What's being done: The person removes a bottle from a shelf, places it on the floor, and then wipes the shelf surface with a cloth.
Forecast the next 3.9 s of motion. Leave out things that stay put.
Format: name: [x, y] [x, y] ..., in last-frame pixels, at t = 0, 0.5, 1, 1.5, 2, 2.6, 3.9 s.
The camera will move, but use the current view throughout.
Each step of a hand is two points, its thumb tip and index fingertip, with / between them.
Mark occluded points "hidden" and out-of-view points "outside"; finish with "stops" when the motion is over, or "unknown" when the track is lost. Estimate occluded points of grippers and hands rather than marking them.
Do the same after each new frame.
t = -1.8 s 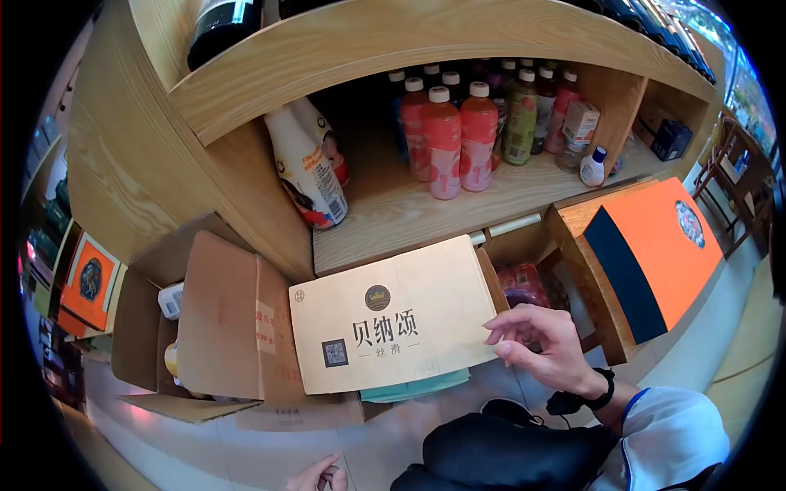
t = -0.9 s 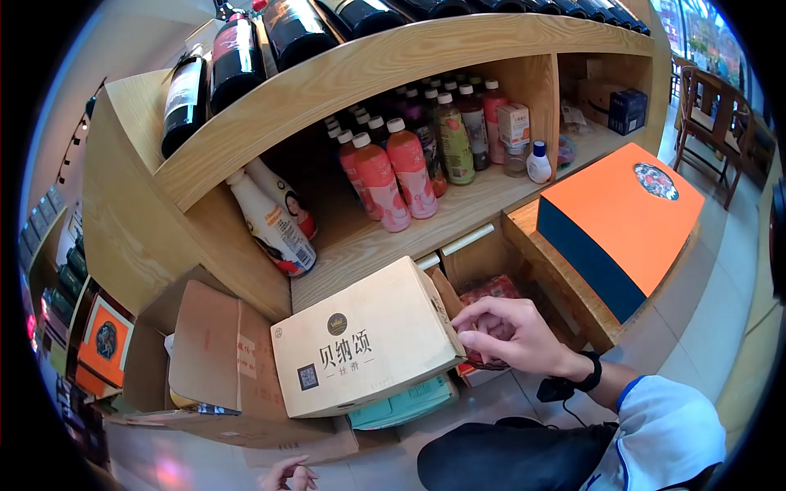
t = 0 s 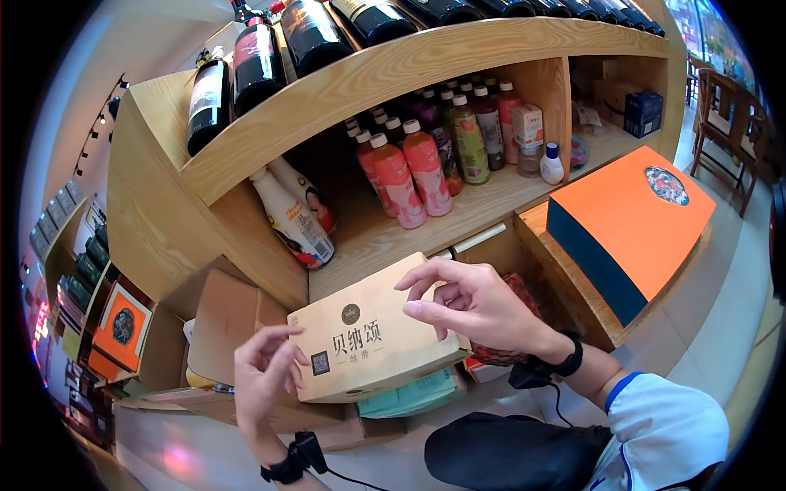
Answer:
left hand: [290, 339]/[299, 328] [301, 314]/[307, 306] [320, 299]/[328, 300] [322, 296]/[325, 298] [306, 298]/[306, 301] [303, 303]/[297, 305] [302, 310]/[296, 309]
right hand: [411, 306]/[404, 289] [396, 310]/[390, 291] [383, 305]/[379, 282] [352, 293]/[354, 260] [291, 226]/[309, 197] [281, 239]/[293, 199] [287, 223]/[299, 184]

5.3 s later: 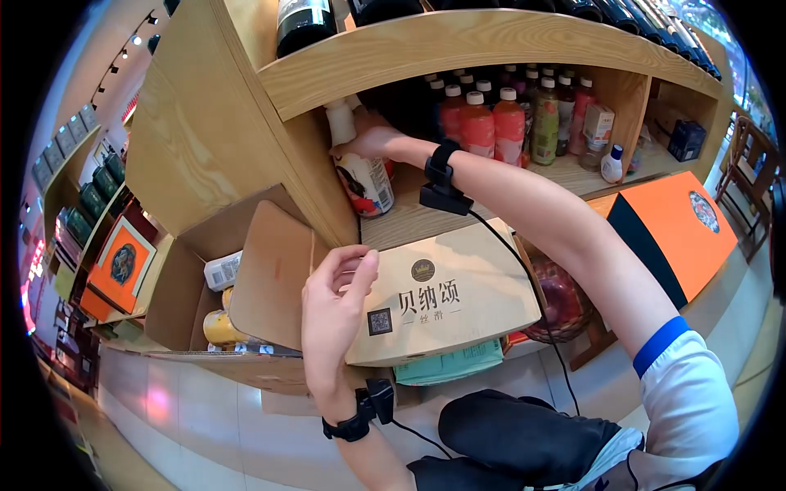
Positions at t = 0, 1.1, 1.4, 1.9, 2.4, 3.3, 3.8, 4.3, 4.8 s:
white coconut drink bottle: [361, 163] [382, 170] [392, 171] [399, 169] [435, 250] outside [361, 459] [360, 443] [359, 436]
left hand: [371, 253]/[367, 250] [346, 260]/[340, 256] [336, 266]/[330, 259] [378, 286]/[337, 246] [478, 328]/[361, 259] [376, 468]/[310, 466] [384, 448]/[345, 457] [384, 433]/[346, 444] [380, 427]/[345, 437]
right hand: [331, 155]/[355, 112] [367, 171]/[372, 137] [380, 175]/[379, 143] [391, 186]/[389, 137] [450, 332]/[418, 234] outside/[386, 470] [484, 447]/[450, 416] [479, 432]/[454, 406] [477, 422]/[458, 399]

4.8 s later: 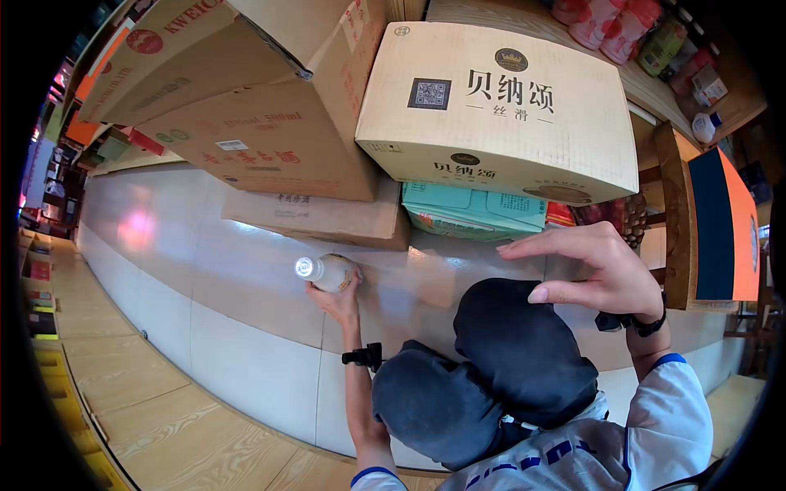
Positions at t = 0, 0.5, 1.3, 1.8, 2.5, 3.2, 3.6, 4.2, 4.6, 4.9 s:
left hand: [354, 266]/[309, 270] [353, 265]/[309, 269] [296, 303]/[261, 292] [208, 250]/[215, 242] [432, 53]/[414, 62] [529, 9]/[502, 14] outside outside outside outside
right hand: [531, 299]/[514, 253] [523, 293]/[509, 252] [580, 273]/[558, 232] [670, 213]/[644, 161] unknown

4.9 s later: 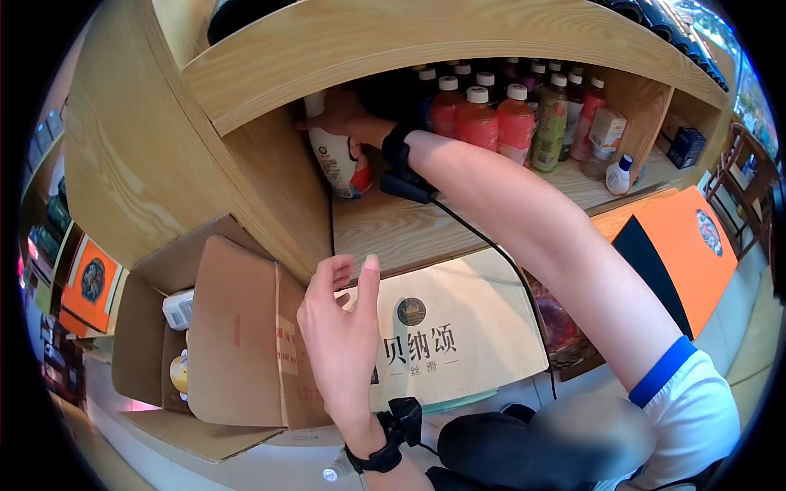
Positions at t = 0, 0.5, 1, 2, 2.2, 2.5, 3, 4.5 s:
white coconut drink bottle: [336, 149] [343, 145] [370, 153] [412, 205] [459, 253] [516, 331] outside outside
left hand: [371, 257]/[352, 262] [353, 265]/[337, 270] [367, 293]/[338, 288] [412, 363]/[326, 312] [458, 385]/[311, 307] [528, 439]/[409, 366] outside [358, 488]/outside
right hand: [298, 128]/[321, 82] [314, 134]/[332, 92] [347, 145]/[375, 119] [419, 246]/[416, 168] [500, 372]/[477, 234] outside/[551, 465] outside outside/[463, 478]

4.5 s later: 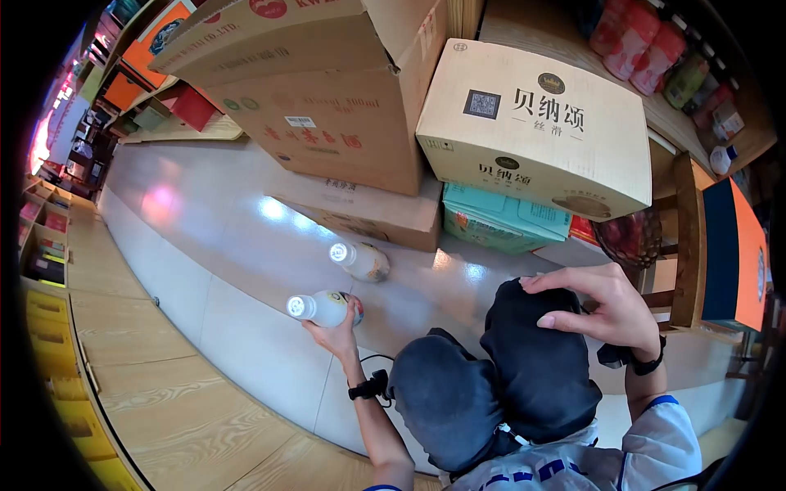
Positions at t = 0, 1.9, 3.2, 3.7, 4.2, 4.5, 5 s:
white coconut drink bottle: [325, 308] hidden hidden [350, 307] stops

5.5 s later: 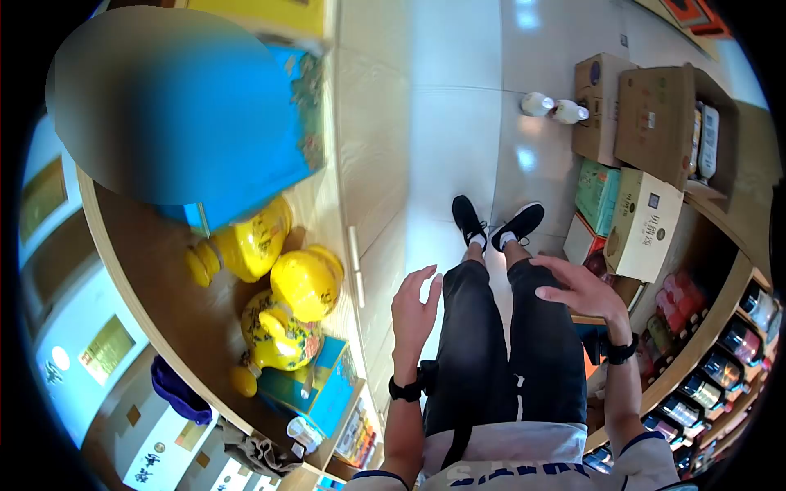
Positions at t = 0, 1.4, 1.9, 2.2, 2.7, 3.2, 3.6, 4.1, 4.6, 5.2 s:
dark purple cloth: [179, 392] [177, 382] [232, 483] outside [654, 473] [688, 422] [673, 428] [647, 440] [625, 389] [613, 404]
left hand: [438, 274]/[432, 265] outside/[259, 485] outside outside outside/[687, 474] [711, 428]/[735, 399] [692, 416]/[703, 397] [682, 440]/[694, 432] [697, 408]/[703, 396] [692, 325]/[695, 315]
right hand: [539, 290]/[533, 261] [212, 419]/[177, 415] outside/[215, 490] outside outside/[670, 483] [700, 439]/[710, 415] [688, 453]/[696, 434] [667, 433]/[663, 426] [591, 391]/[591, 371] [620, 412]/[629, 397]

